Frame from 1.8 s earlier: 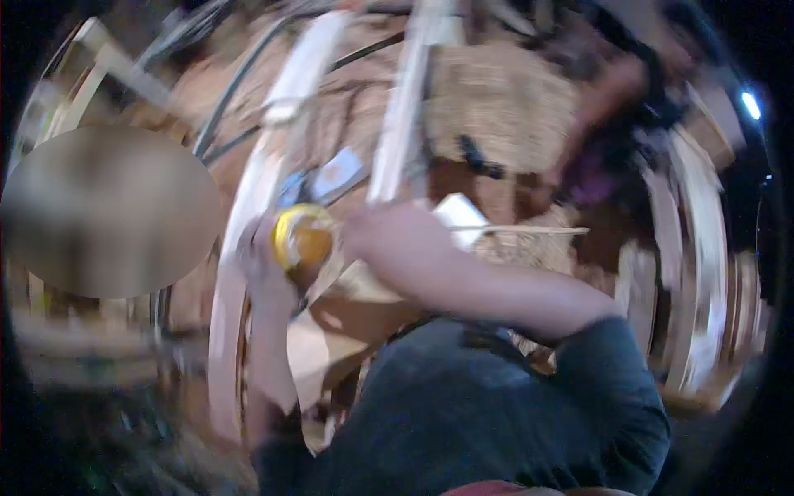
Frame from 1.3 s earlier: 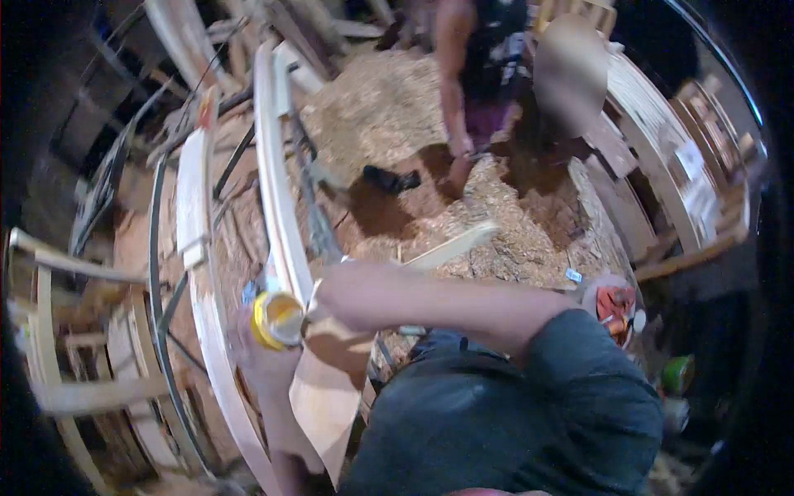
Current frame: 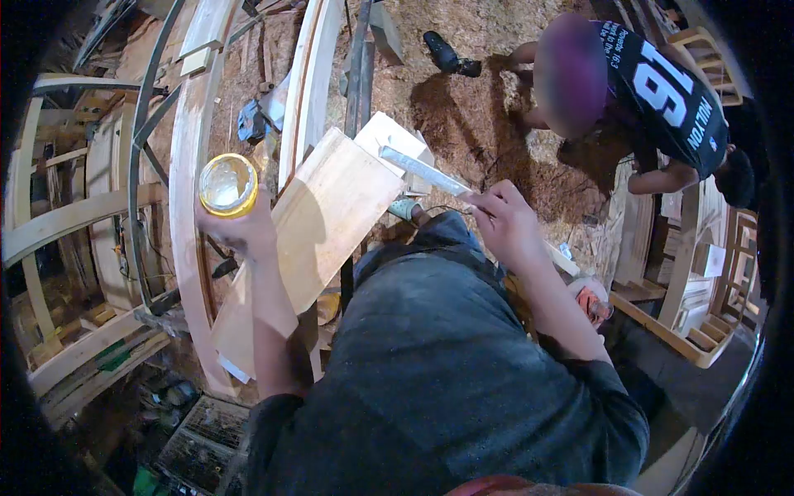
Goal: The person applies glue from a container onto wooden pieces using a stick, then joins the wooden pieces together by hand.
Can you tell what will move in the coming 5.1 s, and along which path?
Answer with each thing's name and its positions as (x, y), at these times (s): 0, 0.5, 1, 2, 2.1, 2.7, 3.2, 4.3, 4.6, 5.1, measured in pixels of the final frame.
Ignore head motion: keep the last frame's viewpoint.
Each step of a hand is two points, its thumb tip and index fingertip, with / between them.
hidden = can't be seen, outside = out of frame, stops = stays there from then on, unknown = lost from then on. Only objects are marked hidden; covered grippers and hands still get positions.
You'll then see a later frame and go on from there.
yellow glue container: (228, 186) (231, 184) (232, 185) (235, 184) (234, 185) (244, 183) (244, 183) (160, 193) (160, 183) (164, 185)
thin wooden glue stick: (437, 179) (413, 129) (453, 151) (463, 119) (451, 104) (448, 74) (223, 50) (113, 161) (122, 159) (102, 219)
left hand: (259, 186)/(199, 196) (264, 186)/(202, 192) (264, 186)/(207, 192) (266, 188)/(210, 188) (267, 189)/(210, 188) (271, 190)/(213, 184) (272, 189)/(215, 180) (169, 180)/(143, 199) (174, 179)/(145, 200) (265, 263)/(251, 248)
right hand: (484, 210)/(478, 196) (462, 184)/(457, 170) (475, 217)/(465, 207) (456, 208)/(448, 195) (446, 207)/(439, 192) (416, 185)/(409, 170) (393, 174)/(381, 159) (171, 405)/(168, 395) (207, 331)/(191, 327) (394, 242)/(397, 232)

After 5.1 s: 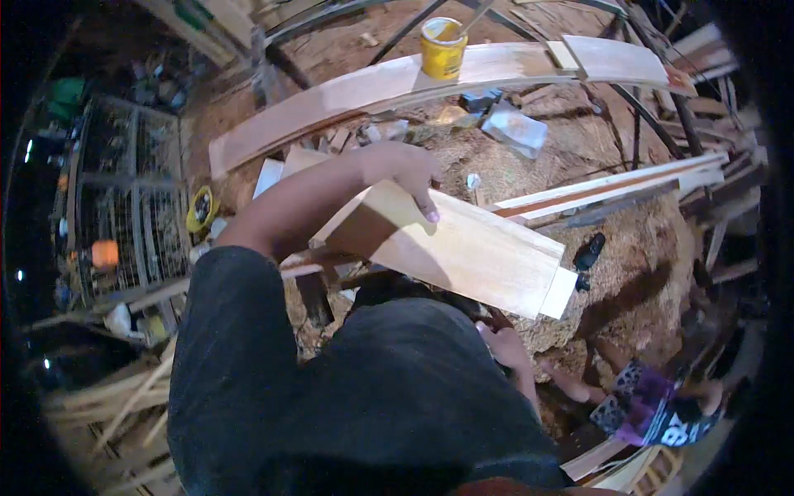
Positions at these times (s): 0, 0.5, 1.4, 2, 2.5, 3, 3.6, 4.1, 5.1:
wide wooden board with tenon ends: (422, 236) (473, 170) (125, 320) hidden hidden (168, 288) (132, 288) (120, 289) (86, 228)
left hand: (434, 216)/(427, 183) (398, 242)/(360, 164) (112, 331)/(107, 299) outside/(182, 487) (171, 421)/(155, 406) (163, 293)/(139, 268) (183, 288)/(173, 249) (174, 306)/(163, 272) (251, 256)/(256, 252)
right hand: (479, 323)/(480, 316) (563, 260)/(550, 227) (43, 374)/(53, 337) unknown

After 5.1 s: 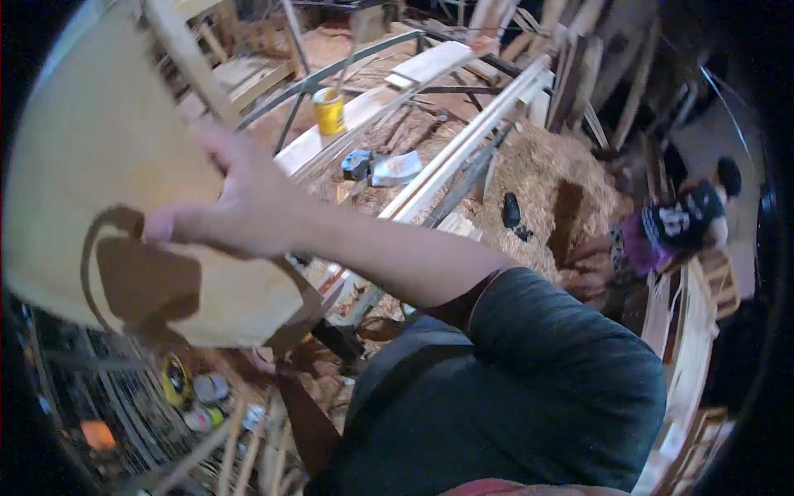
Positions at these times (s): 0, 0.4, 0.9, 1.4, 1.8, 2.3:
wide wooden board with tenon ends: (130, 198) (169, 261) (274, 281) (274, 281) hidden hidden
left hand: (256, 342)/(258, 340) (266, 351)/(264, 351) (362, 347)/(358, 344) (433, 306)/(435, 303) (469, 284)/(464, 283) (450, 325)/(448, 321)
right hand: (154, 236)/(160, 163) (252, 268)/(244, 221) (478, 272)/(475, 272) (545, 274)/(543, 273) (546, 324)/(544, 324) (505, 406)/(499, 409)

